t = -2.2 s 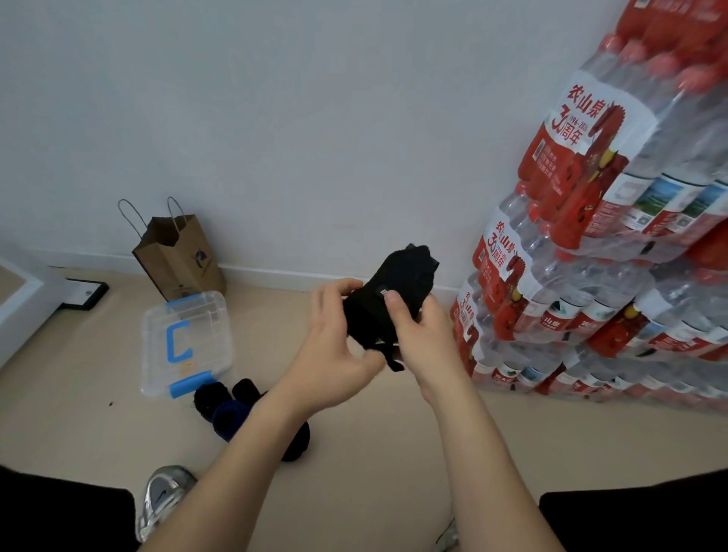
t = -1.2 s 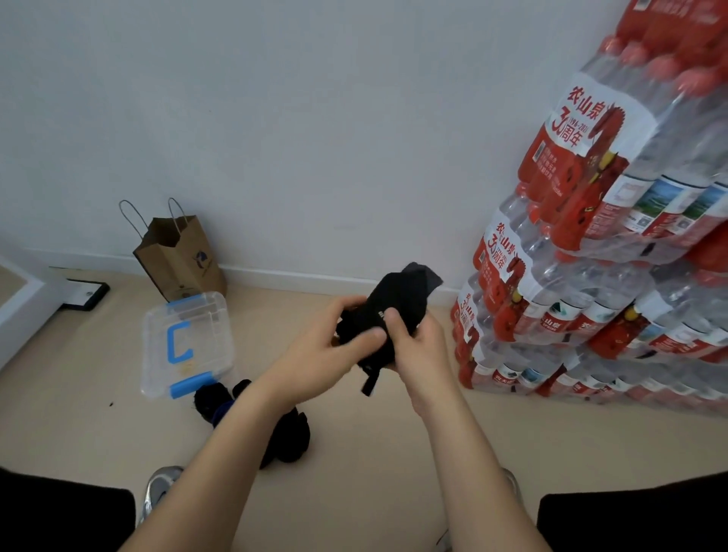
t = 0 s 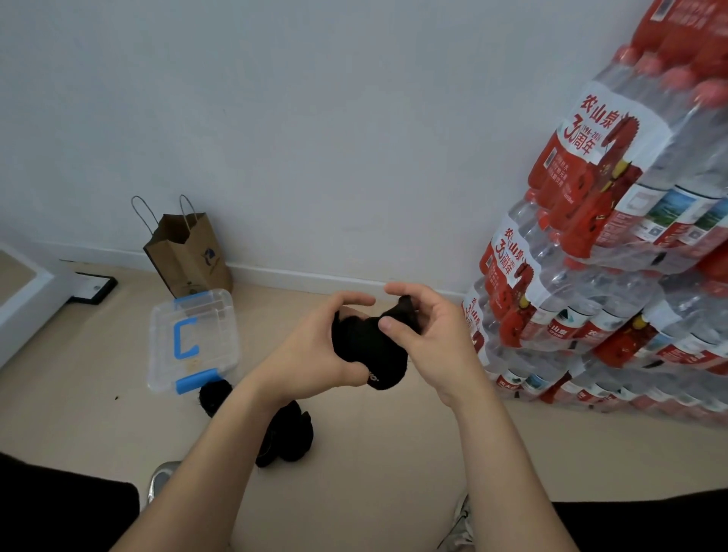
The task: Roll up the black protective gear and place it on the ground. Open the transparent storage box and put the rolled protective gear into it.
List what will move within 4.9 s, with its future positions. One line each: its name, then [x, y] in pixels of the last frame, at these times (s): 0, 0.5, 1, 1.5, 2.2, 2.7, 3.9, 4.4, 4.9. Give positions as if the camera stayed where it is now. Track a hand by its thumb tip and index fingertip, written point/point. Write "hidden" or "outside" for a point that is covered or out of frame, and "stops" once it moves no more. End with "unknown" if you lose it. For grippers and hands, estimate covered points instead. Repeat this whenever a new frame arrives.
black protective wrap with strap tab: [373, 345] [365, 335] [353, 332] [360, 345] [370, 349] [324, 376] [316, 400] stops
transparent storage box with blue latches: [195, 345] [195, 345] [195, 345] [195, 345] [195, 345] [195, 345] [215, 324] [356, 304] [404, 410]
transparent lid with blue handle: [192, 338] [192, 338] [192, 338] [192, 338] [192, 338] [192, 338] [210, 306] [350, 284] [402, 391]
left hand: [360, 372]/[373, 304] [379, 312]/[371, 300] [368, 321]/[363, 309] [368, 357]/[366, 316] [360, 327]/[368, 320] [296, 342]/[302, 343] [212, 331]/[223, 342] [312, 328]/[325, 329] [361, 427]/[375, 430]
right hand: [383, 321]/[387, 286] [364, 322]/[370, 315] [373, 328]/[365, 309] [368, 334]/[372, 323] [369, 326]/[354, 321] [317, 350]/[324, 355] [319, 352]/[319, 339] [350, 318]/[370, 298] [368, 430]/[386, 414]

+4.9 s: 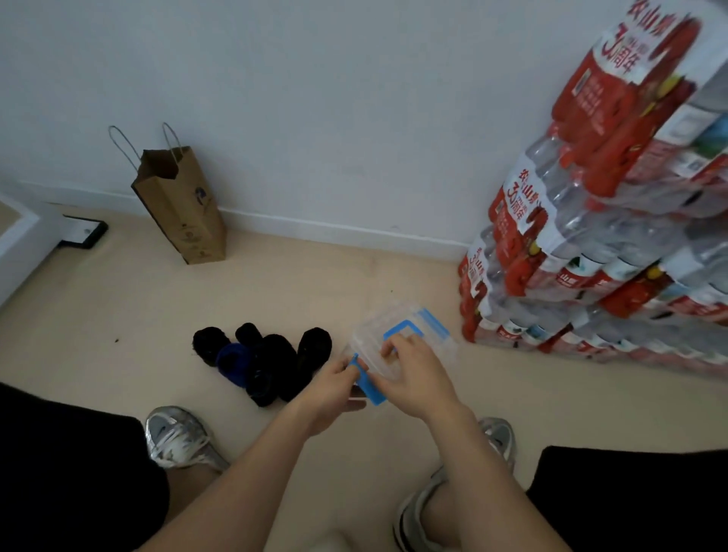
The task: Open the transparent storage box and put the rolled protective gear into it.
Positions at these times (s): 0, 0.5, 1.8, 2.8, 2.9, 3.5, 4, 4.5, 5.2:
black protective wrap with strap tab: [315, 346] [315, 346] [315, 346] [315, 346] [315, 346] [315, 346] [321, 357] [340, 324] [382, 373]
black rolled protective wrap: [295, 381] [295, 381] [290, 379] [353, 372] [369, 388] [353, 414] stops
transparent storage box with blue latches: [403, 356] [366, 386] [392, 395] stops
transparent lid with blue handle: [402, 337] [384, 323] [432, 333] stops
left hand: [359, 372]/[373, 375] [333, 417]/[334, 407] [300, 397]/[291, 367] [357, 394]/[339, 362] [342, 412]/[324, 383] [314, 394]/[311, 403] [302, 367]/[317, 340] [350, 342]/[340, 315] [329, 403]/[328, 392]
right hand: [366, 374]/[384, 359] [374, 330]/[388, 325] [435, 370]/[421, 335] [347, 397]/[359, 369] [364, 412]/[374, 380] [348, 418]/[355, 410] [379, 393]/[381, 389] [372, 347]/[368, 373] [367, 385]/[393, 367]

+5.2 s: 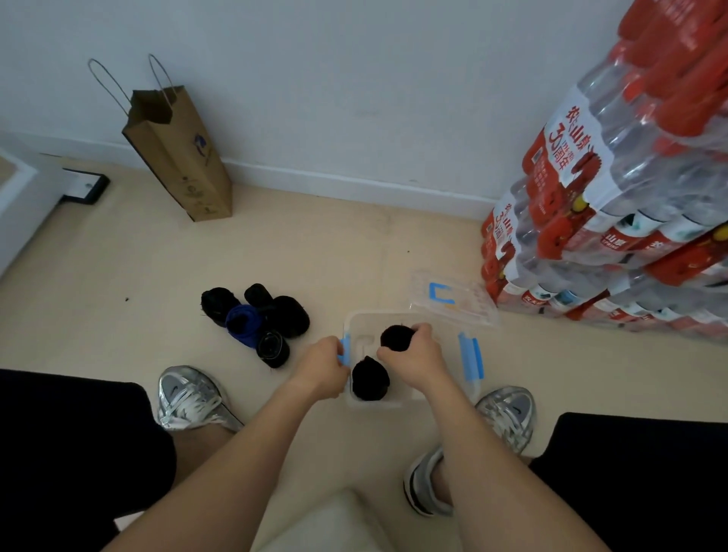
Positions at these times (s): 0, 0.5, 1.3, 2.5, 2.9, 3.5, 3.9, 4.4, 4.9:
black protective wrap with strap tab: [397, 338] [367, 342] stops
black rolled wrap with grey edging: [272, 348] [272, 348] [289, 351] [401, 383] stops
large black rolled protective wrap: [289, 316] [289, 316] [289, 316] [289, 316] [293, 316] [308, 295] [373, 318] [419, 353] [426, 369]
left hand: [342, 367]/[340, 356] [341, 358]/[337, 355] [299, 356]/[284, 337] [360, 364]/[348, 330] [279, 297]/[283, 294] [319, 305]/[298, 285] [386, 331]/[367, 308] [391, 397]/[399, 368] [394, 401]/[400, 373]
right hand: [381, 350]/[409, 332] [375, 346]/[383, 340] [398, 341]/[398, 352] [402, 376]/[401, 373] [367, 329]/[371, 329] [347, 329]/[343, 329] [363, 350]/[374, 306] [406, 379]/[421, 333] [424, 389]/[427, 360]

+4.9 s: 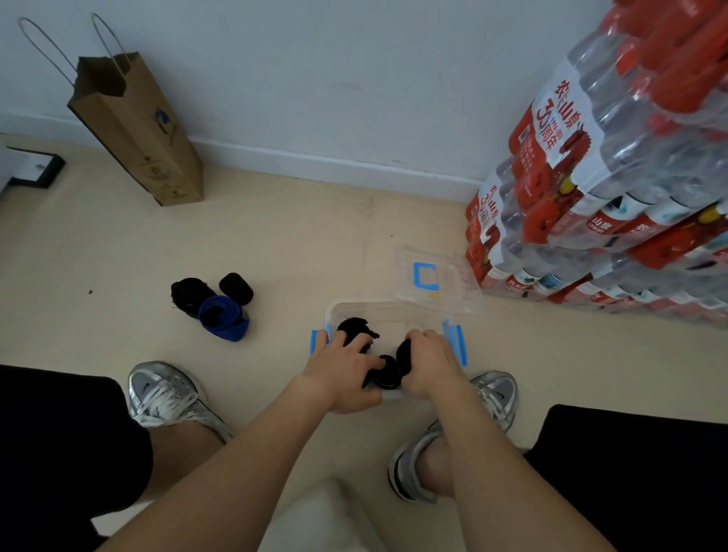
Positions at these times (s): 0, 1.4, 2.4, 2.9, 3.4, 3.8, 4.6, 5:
large black rolled protective wrap: [409, 356] [422, 365] stops
small black rolled wrap: [235, 288] [250, 299] [388, 335] [377, 345] [373, 345] hidden hidden hidden
black rolled protective wrap: [190, 296] [190, 296] [190, 296] [190, 296] [190, 296] [190, 296] [203, 265] [348, 303]
left hand: [377, 392]/[383, 362] [239, 302]/[237, 289] [340, 381]/[336, 327] [341, 377]/[351, 328] [344, 369]/[342, 330] [248, 303]/[243, 293] [221, 270]/[193, 246] [362, 305]/[341, 292]
right hand: [408, 377]/[411, 348] [325, 304]/[320, 311] [383, 350]/[386, 325] [372, 352]/[380, 348] [383, 345]/[386, 348] [319, 323]/[322, 328] [320, 302]/[316, 312] [344, 332]/[355, 292]

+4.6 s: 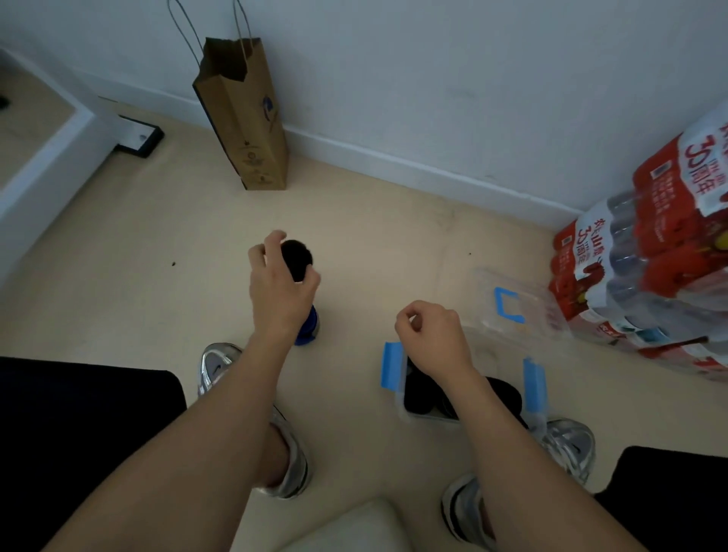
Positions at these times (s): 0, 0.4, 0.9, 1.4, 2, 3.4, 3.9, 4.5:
black rolled protective wrap: [293, 259] [442, 327] [484, 367] [466, 357] [457, 351] hidden [446, 349] [446, 349]
blue rolled protective wrap: [306, 326] [306, 326] [306, 326] [306, 326] [306, 326] [482, 350] [530, 376] [493, 364]
left hand: [311, 268]/[288, 240] [462, 333]/[436, 313] [448, 413]/[452, 369] [446, 411]/[444, 376] [451, 411]/[439, 385] [500, 376]/[483, 330] [400, 383]/[411, 342] [453, 400]/[461, 355]
right hand: [404, 317]/[398, 327] [435, 357]/[449, 316] [490, 393]/[489, 348] [465, 376]/[482, 346] [471, 370]/[477, 362] [460, 374]/[474, 318] [502, 389]/[538, 359] [480, 376]/[493, 342]

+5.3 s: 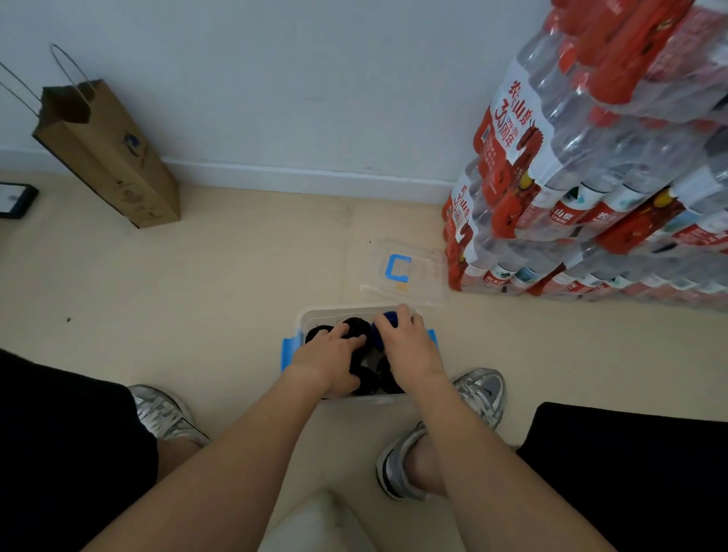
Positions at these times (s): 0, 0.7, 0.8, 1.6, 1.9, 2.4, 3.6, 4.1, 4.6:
transparent lid with blue handle: [406, 271] [406, 271] [406, 271] [406, 271] [406, 271] [395, 254] [350, 354] [350, 348] [349, 348]
left hand: [358, 378]/[363, 332] [338, 371]/[352, 334] [323, 367]/[334, 337] [295, 376]/[305, 335] [287, 352]/[295, 334] [292, 343]/[281, 331] [302, 345]/[287, 341] [307, 340]/[286, 347] [306, 342]/[277, 353]
right hand: [399, 354]/[381, 322] [406, 345]/[395, 336] [401, 352]/[394, 334] [419, 348]/[426, 351] [420, 301]/[437, 297] [427, 263]/[432, 252] [413, 337]/[422, 343] [411, 331]/[414, 345] [391, 357]/[417, 356]

